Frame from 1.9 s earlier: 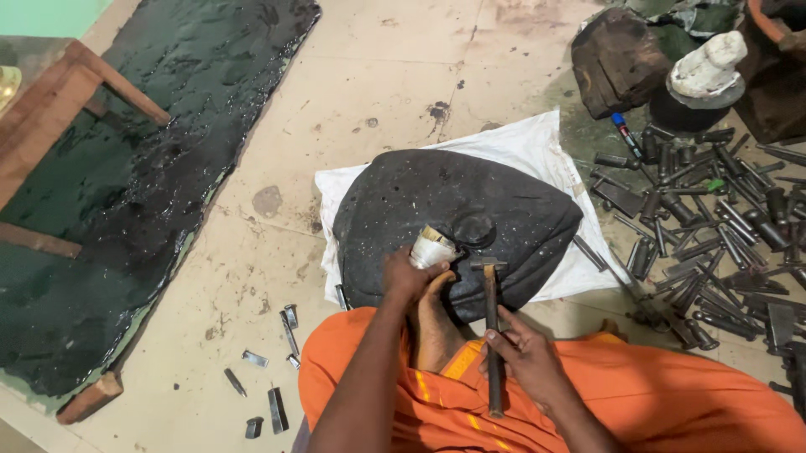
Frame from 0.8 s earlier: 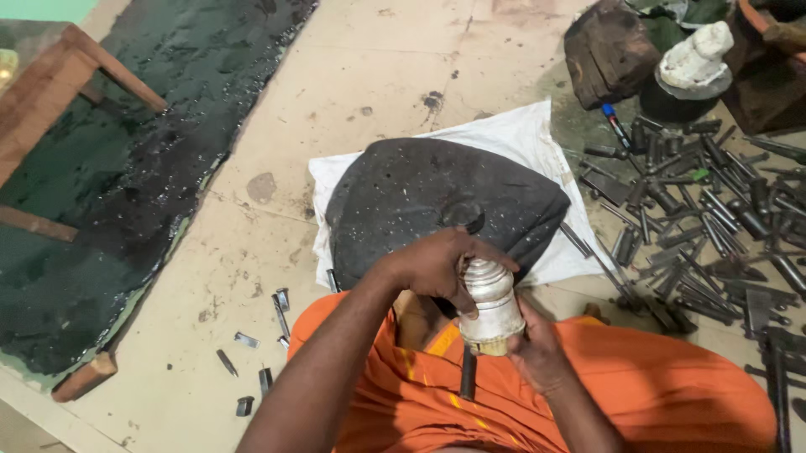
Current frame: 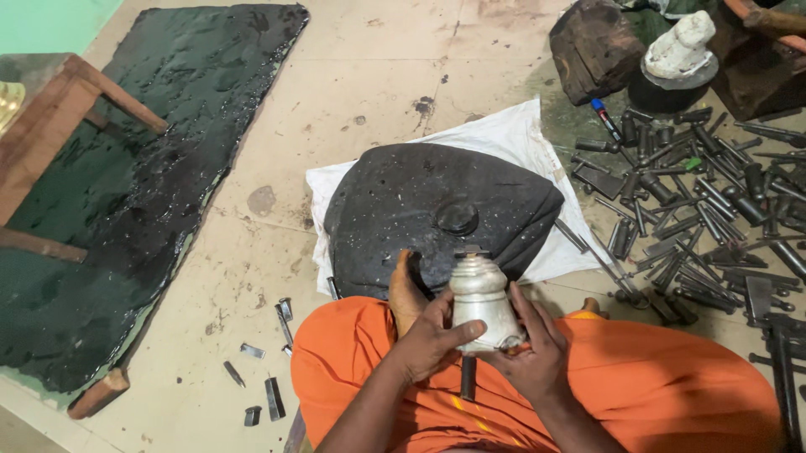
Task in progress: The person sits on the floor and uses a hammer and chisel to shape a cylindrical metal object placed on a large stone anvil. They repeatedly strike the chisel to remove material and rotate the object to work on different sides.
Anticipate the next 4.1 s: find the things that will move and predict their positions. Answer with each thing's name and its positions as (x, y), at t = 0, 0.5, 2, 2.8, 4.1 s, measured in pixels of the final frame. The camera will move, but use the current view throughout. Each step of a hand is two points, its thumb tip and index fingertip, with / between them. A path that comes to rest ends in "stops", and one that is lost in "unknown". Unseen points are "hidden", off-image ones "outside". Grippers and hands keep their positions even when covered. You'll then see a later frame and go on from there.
silver cylindrical metal ornament: (482, 303) (488, 307) (492, 347) (481, 342) (418, 252)
left hand: (484, 329)/(480, 283) (492, 370)/(463, 268) (514, 415)/(434, 291) (489, 404)/(455, 299) (417, 261)/(408, 237)
right hand: (471, 346)/(513, 283) (487, 353)/(499, 291) (484, 360)/(477, 336) (482, 372)/(475, 330) (486, 337)/(480, 313)

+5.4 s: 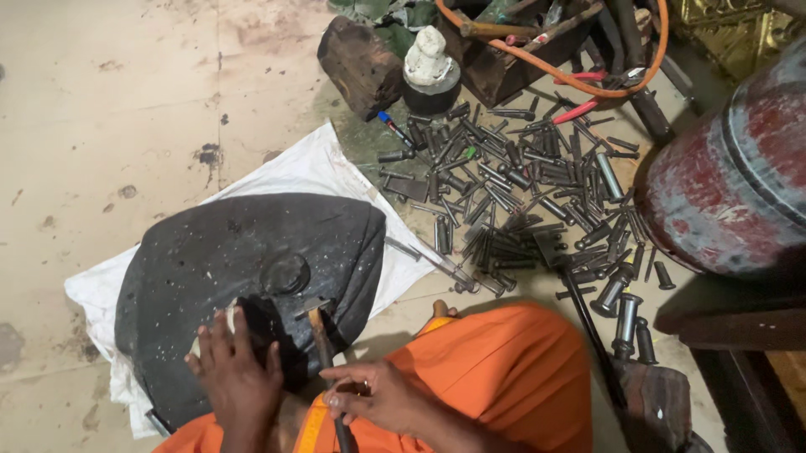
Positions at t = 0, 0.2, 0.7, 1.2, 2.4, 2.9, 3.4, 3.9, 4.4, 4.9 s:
wooden-handled hammer: (330, 371) (328, 366) (327, 370) (327, 370) (327, 370) (327, 370) (322, 289) (179, 296) (109, 331) outside
slim steel chisel: hidden hidden hidden hidden (385, 323) (207, 363) (231, 284) (246, 283) (241, 289) (236, 294)
left hand: (274, 345)/(235, 310) (269, 350)/(227, 317) (262, 351)/(224, 328) (254, 363)/(218, 343) (338, 359)/(299, 315) (223, 354)/(212, 353) (239, 278)/(236, 278) (252, 280)/(251, 282) (249, 290)/(245, 291) (241, 294)/(240, 294)
right hand: (333, 399)/(325, 375) (333, 398)/(323, 378) (479, 184)/(476, 176) (476, 187)/(472, 185) (401, 314)/(385, 290) (368, 331)/(363, 289) (387, 247)/(381, 231) (295, 253)/(300, 220) (247, 259)/(242, 232) (164, 246)/(163, 217)

